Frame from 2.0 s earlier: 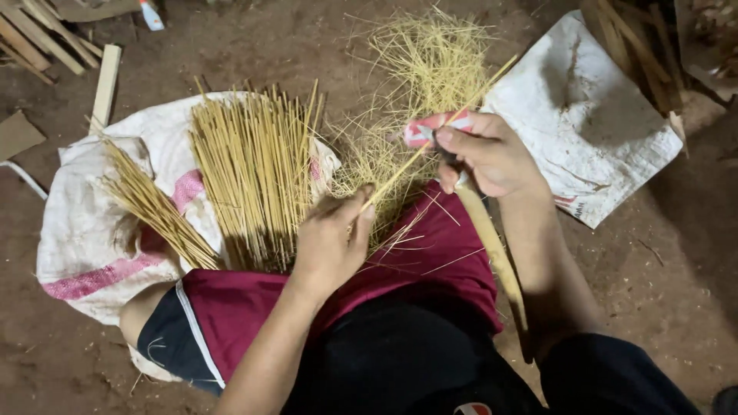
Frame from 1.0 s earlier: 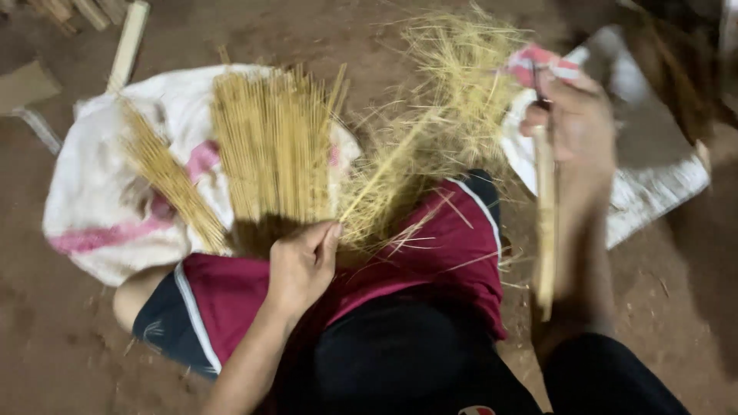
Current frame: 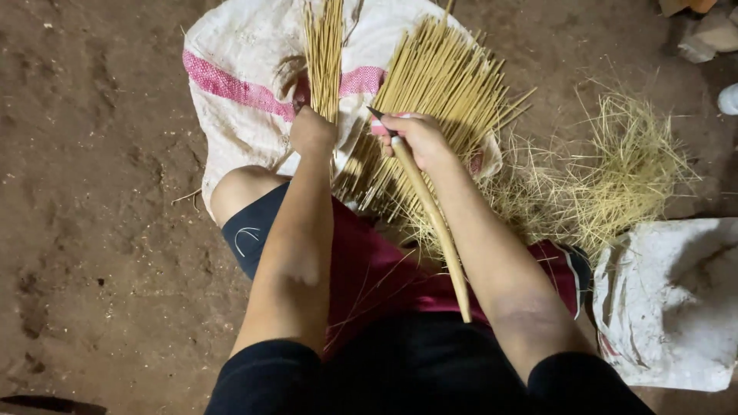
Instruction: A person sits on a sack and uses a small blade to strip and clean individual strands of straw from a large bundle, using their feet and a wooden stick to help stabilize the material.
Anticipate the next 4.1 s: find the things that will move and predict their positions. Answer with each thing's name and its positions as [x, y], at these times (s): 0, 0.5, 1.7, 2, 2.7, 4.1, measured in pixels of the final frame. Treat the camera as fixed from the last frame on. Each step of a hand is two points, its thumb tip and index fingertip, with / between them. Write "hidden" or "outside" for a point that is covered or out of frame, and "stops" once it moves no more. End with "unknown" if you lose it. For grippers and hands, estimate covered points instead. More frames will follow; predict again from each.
knife with long wooden handle: [432, 210] [463, 216] [534, 304] [547, 331] [574, 312] [679, 378]
thin yellow straw stick: hidden hidden [458, 125] [488, 158] [524, 171] [671, 268]
left hand: [325, 128]/[318, 123] [365, 116]/[365, 118] [420, 182]/[415, 189] [441, 222]/[428, 225] [442, 237]/[440, 227] [544, 280]/[537, 276]
right hand: [384, 119]/[385, 118] [424, 122]/[425, 126] [532, 213]/[523, 209] [537, 228]/[529, 213] [606, 198]/[593, 184] [736, 270]/[718, 249]

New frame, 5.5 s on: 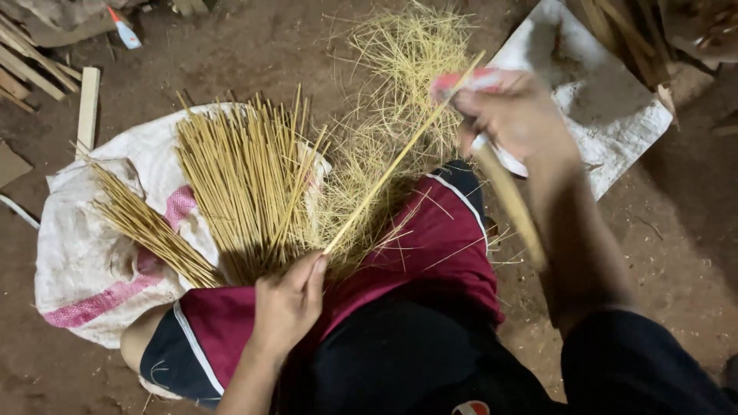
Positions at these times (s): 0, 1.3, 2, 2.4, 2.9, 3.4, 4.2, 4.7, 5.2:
knife with long wooden handle: [512, 203] [452, 265] [463, 248] [486, 224] [450, 268] [476, 242] [442, 257] [470, 237] [520, 204]
thin yellow straw stick: [400, 158] [410, 121] [404, 147] [386, 141] [416, 131] [404, 149] [270, 218] [354, 197] [338, 209]
left hand: [321, 263]/[330, 256] [340, 239]/[366, 244] [329, 261]/[346, 258] [318, 256]/[327, 241] [339, 239]/[344, 229] [326, 257]/[331, 246] [336, 189]/[341, 192] [335, 221]/[343, 219] [311, 249]/[309, 245]
right hand: [460, 104]/[445, 86] [379, 215]/[356, 209] [394, 188]/[373, 184] [425, 138]/[417, 119] [372, 216]/[349, 209] [409, 169]/[389, 161] [376, 178]/[364, 171] [406, 153]/[384, 131] [493, 76]/[477, 59]

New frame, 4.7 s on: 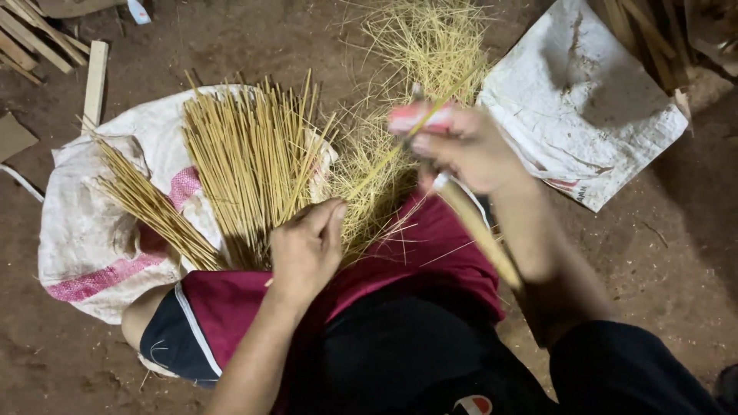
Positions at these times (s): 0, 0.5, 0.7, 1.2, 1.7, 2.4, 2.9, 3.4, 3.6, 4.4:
knife with long wooden handle: [480, 231] [533, 200] [461, 253] [525, 205] [450, 256] [455, 254] [512, 205] [507, 207] [539, 178] [453, 254]
thin yellow straw stick: [363, 184] [346, 196] [370, 171] [351, 196] [420, 131] [418, 132] [383, 151] [390, 165] [373, 171] [364, 202]
left hand: [343, 208]/[351, 207] [317, 235]/[315, 231] [342, 210]/[343, 205] [323, 235]/[324, 229] [345, 221]/[350, 219] [339, 231]/[347, 230] [313, 257]/[323, 256] [316, 261]/[320, 258] [305, 259]/[307, 257] [348, 227]/[353, 225]
right hand: [419, 142]/[398, 119] [514, 67]/[499, 47] [383, 169]/[364, 162] [468, 91]/[459, 82] [378, 195]/[356, 189] [384, 195]/[364, 187] [475, 90]/[466, 86] [458, 100]/[437, 82] [510, 42]/[505, 26] [383, 198]/[361, 193]

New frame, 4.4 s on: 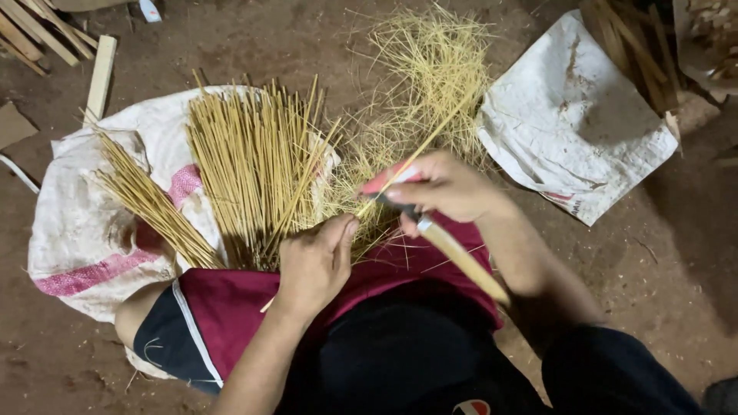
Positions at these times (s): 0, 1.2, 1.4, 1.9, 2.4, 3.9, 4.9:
knife with long wooden handle: [459, 256] [439, 252] [465, 234] [462, 257] [472, 246] [434, 259] [450, 261]
thin yellow straw stick: [371, 202] [341, 180] [340, 203] [445, 120] [443, 128] [251, 205] [432, 123]
left hand: [354, 226]/[358, 225] [332, 191]/[338, 181] [384, 236]/[393, 223] [352, 217]/[350, 213] [340, 228]/[342, 223] [303, 181]/[307, 166] [347, 225]/[350, 222]
right hand: [392, 198]/[369, 192] [377, 171]/[351, 159] [413, 141]/[396, 134] [399, 184]/[376, 176] [417, 173]/[392, 166] [373, 182]/[344, 176] [385, 196]/[363, 193]

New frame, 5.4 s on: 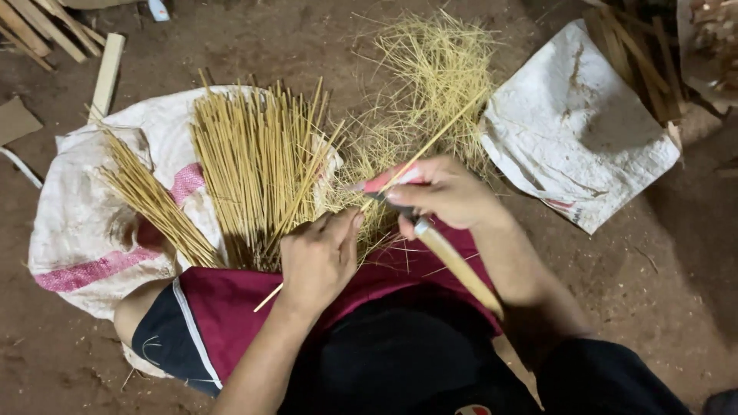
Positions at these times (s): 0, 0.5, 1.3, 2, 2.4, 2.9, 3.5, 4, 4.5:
knife with long wooden handle: [454, 264] [487, 238] [515, 224] [376, 242] [294, 229] [308, 231] [400, 233] [419, 235] [461, 219]
thin yellow straw stick: [374, 198] [363, 200] [404, 164] [189, 176] [157, 192] hidden hidden hidden hidden
thin yellow straw stick: hidden hidden hidden hidden hidden hidden hidden [307, 146] [383, 153]
left hand: [361, 220]/[360, 214] [340, 227]/[343, 218] [297, 254]/[305, 250] [249, 248]/[251, 250] [223, 246]/[223, 248] [229, 226]/[228, 231] [298, 211]/[298, 207] [302, 193]/[298, 192] [317, 235]/[317, 226]
right hand: [392, 199]/[370, 192] [440, 148]/[420, 131] [474, 120]/[460, 108] [291, 192]/[299, 194] [204, 201]/[219, 195] [223, 208]/[233, 207] [337, 171]/[340, 175] [362, 162]/[361, 166] [416, 126]/[416, 125]

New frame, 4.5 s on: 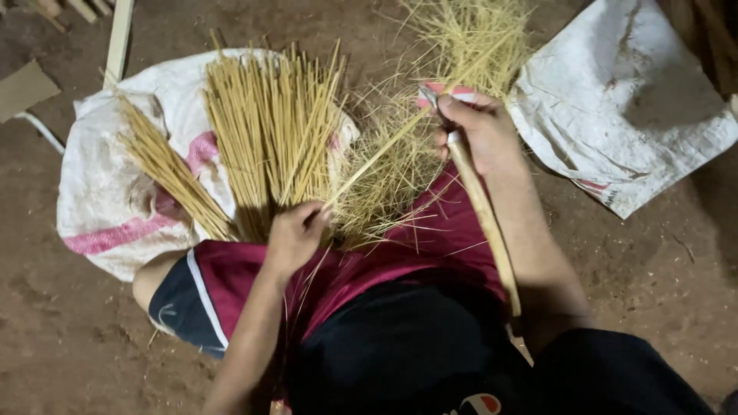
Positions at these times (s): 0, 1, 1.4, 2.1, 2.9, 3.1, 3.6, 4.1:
knife with long wooden handle: [484, 207] [527, 194] [464, 263] [566, 153] [483, 237] [484, 240] [557, 176] [535, 192]
thin yellow straw stick: [404, 131] [412, 150] [428, 129] [383, 152] [437, 116] [433, 112] [425, 152] [424, 140]
left hand: [331, 216]/[332, 207] [328, 249]/[331, 239] [362, 224]/[369, 225] [313, 257]/[321, 247] [364, 223]/[381, 226] [364, 221]/[384, 225] [339, 253]/[351, 257] [338, 244]/[345, 235]
right hand: [441, 103]/[441, 102] [491, 74]/[476, 64] [396, 194]/[375, 181] [557, 20]/[552, 24] [420, 172]/[396, 162] [413, 165]/[389, 154] [539, 31]/[516, 18] [485, 78]/[465, 70]

